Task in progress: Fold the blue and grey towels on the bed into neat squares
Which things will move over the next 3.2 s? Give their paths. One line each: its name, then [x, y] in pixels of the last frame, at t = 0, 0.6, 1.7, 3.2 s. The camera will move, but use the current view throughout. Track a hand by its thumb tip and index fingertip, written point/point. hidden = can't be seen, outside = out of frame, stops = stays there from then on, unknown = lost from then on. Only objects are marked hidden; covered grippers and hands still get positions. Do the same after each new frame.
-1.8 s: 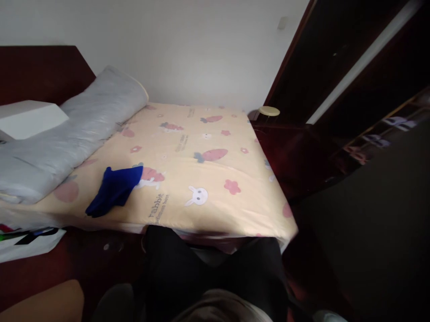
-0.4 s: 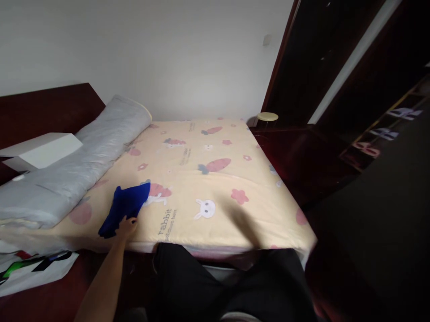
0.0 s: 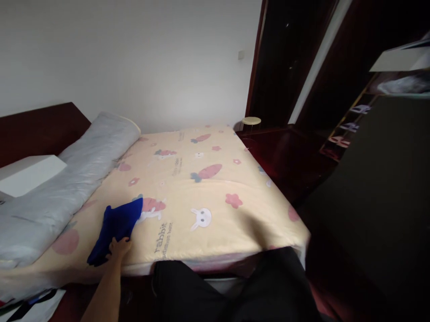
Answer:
blue towel: [124, 225] [136, 224] [226, 224] [223, 218]

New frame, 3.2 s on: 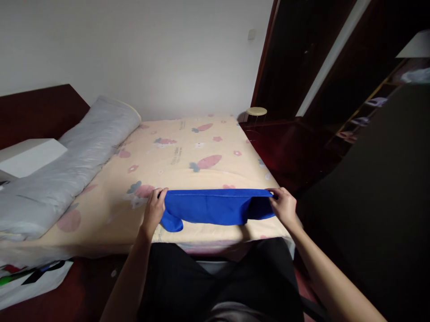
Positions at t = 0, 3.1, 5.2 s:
left hand: [162, 197]/[169, 190] [154, 216]/[156, 217] unknown
right hand: [270, 196]/[265, 191] [275, 202]/[276, 206] [289, 224]/[292, 228]

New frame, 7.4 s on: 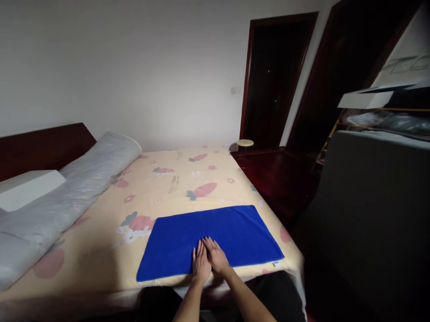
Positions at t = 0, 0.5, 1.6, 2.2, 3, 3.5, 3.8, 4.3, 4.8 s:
left hand: [204, 258]/[205, 242] [153, 263]/[150, 253] [144, 254]/[141, 245] [191, 241]/[193, 230] [198, 239]/[202, 223] [166, 233]/[165, 226] [185, 230]/[186, 220] [180, 225]/[179, 218] [161, 226]/[156, 220]
right hand: [212, 255]/[204, 240] [258, 245]/[257, 237] [261, 236]/[259, 227] [220, 236]/[216, 228] [207, 240]/[202, 230] [245, 222]/[244, 216] [224, 225]/[222, 218] [227, 220]/[226, 213] [247, 216]/[250, 209]

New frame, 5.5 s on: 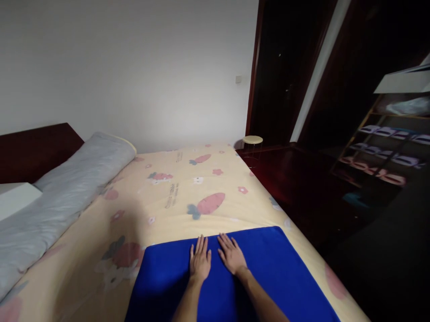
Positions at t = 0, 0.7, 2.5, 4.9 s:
left hand: [206, 252]/[205, 239] [153, 256]/[146, 249] [137, 319]/[123, 311] [210, 236]/[210, 235]
right hand: [219, 251]/[217, 238] [269, 237]/[277, 228] [296, 293]/[302, 278] unknown

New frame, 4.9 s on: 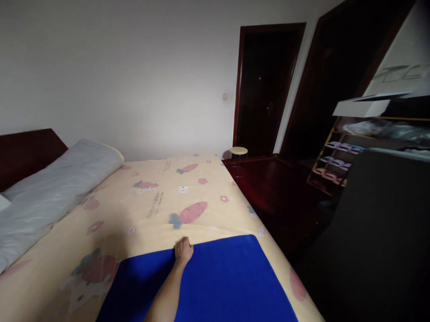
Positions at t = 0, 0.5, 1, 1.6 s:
blue towel: [198, 284] [198, 282] [179, 273] [156, 288]
left hand: [189, 244]/[190, 244] [188, 238]/[188, 239] [159, 214]/[158, 218] [59, 295]/[83, 271]

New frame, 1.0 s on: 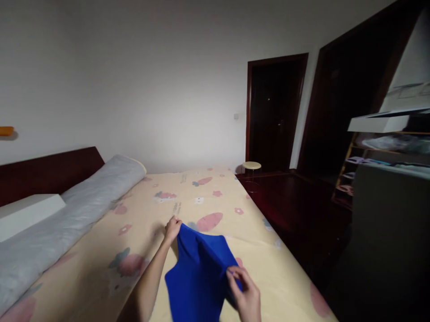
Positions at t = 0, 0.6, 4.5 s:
blue towel: [200, 273] [188, 269] [209, 294]
left hand: [182, 218]/[181, 222] [137, 252]/[142, 245] outside
right hand: [225, 275]/[225, 274] [245, 241]/[241, 234] outside

